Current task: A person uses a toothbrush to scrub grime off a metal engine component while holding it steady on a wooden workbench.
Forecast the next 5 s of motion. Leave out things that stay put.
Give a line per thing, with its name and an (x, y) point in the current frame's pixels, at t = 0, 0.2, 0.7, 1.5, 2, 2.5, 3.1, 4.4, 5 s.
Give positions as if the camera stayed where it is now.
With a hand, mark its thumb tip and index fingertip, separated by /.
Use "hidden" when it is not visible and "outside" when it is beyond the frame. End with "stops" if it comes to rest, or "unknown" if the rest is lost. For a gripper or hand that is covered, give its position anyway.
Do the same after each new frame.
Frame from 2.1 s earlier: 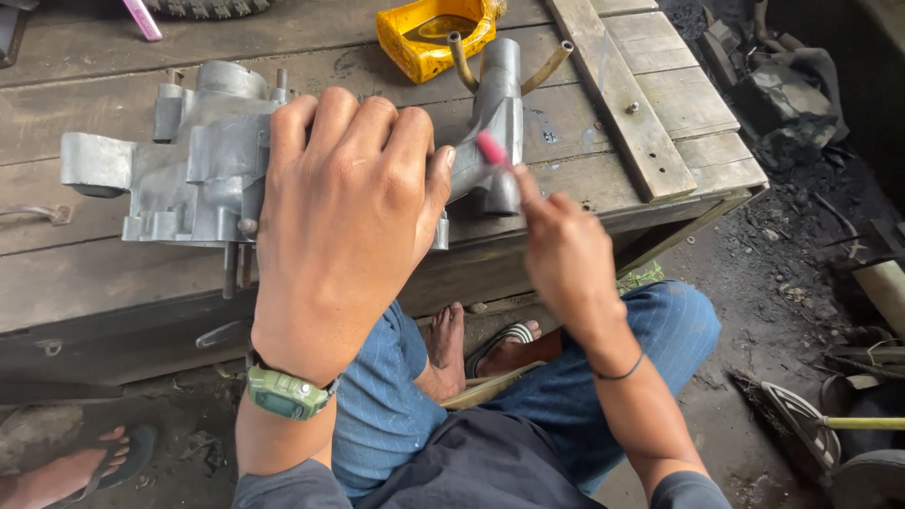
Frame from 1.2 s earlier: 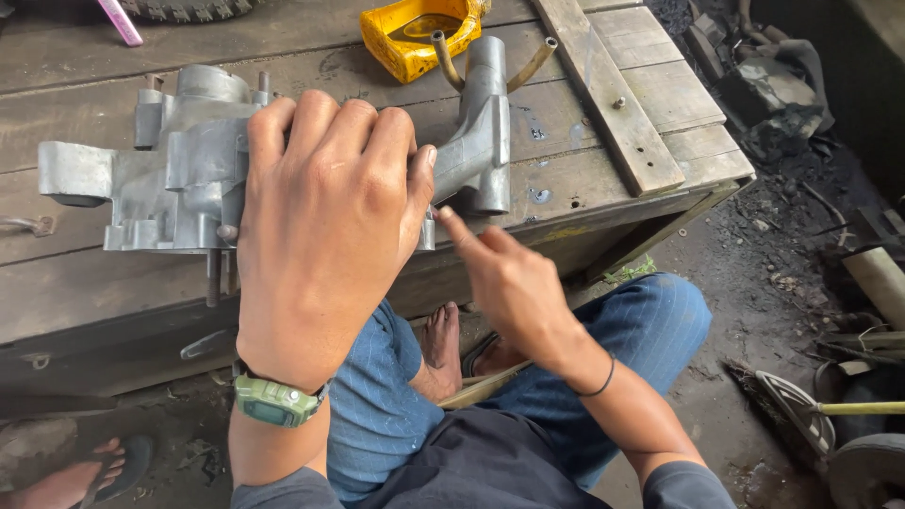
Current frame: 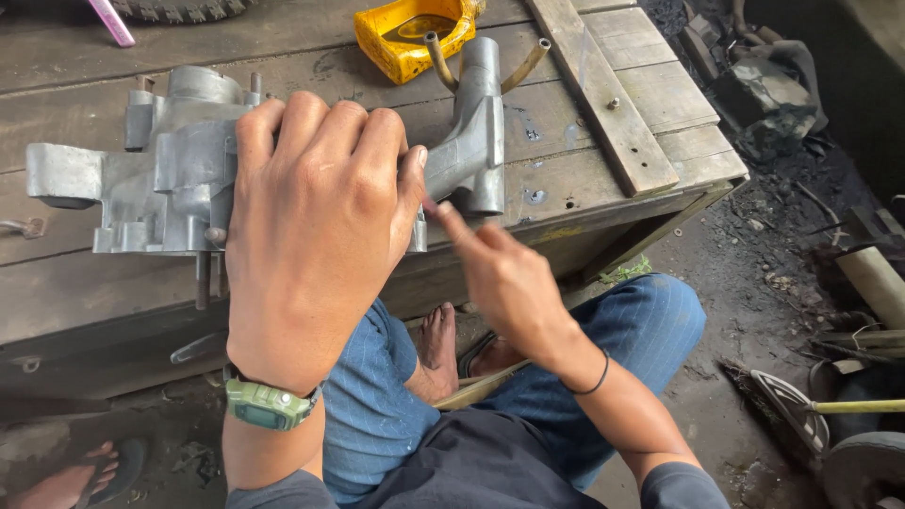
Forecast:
pink toothbrush: (437, 211) (498, 160) (466, 186) (490, 163) (446, 195) (462, 180) (482, 162) (487, 158) (451, 194)
right hand: (480, 254)/(451, 205) (521, 205)/(509, 158) (499, 233)/(473, 180) (527, 206)/(506, 162) (487, 248)/(455, 192) (469, 267)/(436, 223) (512, 206)/(496, 173) (515, 200)/(498, 165) (495, 240)/(460, 190)

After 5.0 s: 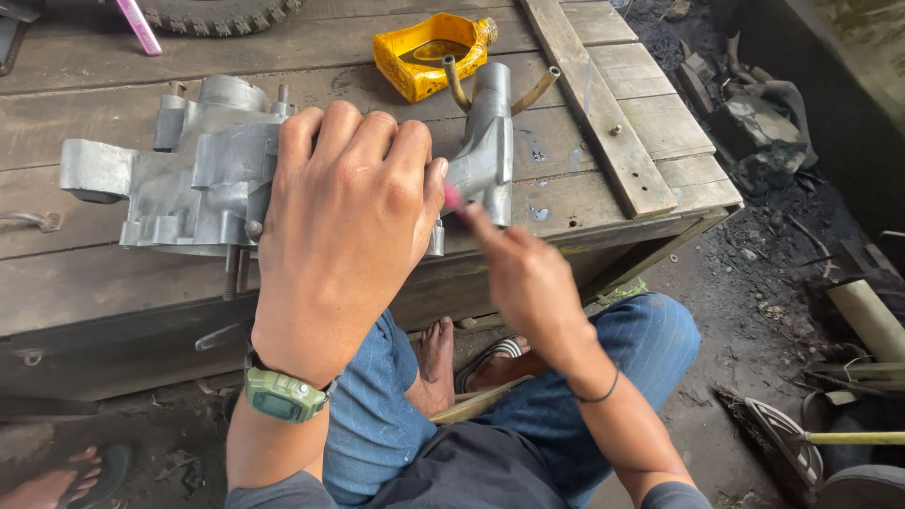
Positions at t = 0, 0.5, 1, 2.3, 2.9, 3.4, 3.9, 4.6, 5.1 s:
pink toothbrush: (464, 209) (463, 209) (461, 209) (478, 199) (495, 187) (473, 203) (489, 194) (512, 181) (503, 185)
right hand: (504, 255)/(473, 206) (478, 270)/(453, 225) (502, 255)/(469, 205) (508, 236)/(481, 191) (521, 231)/(503, 184) (508, 242)/(480, 196) (477, 271)/(452, 223) (531, 220)/(515, 186) (526, 227)/(513, 183)

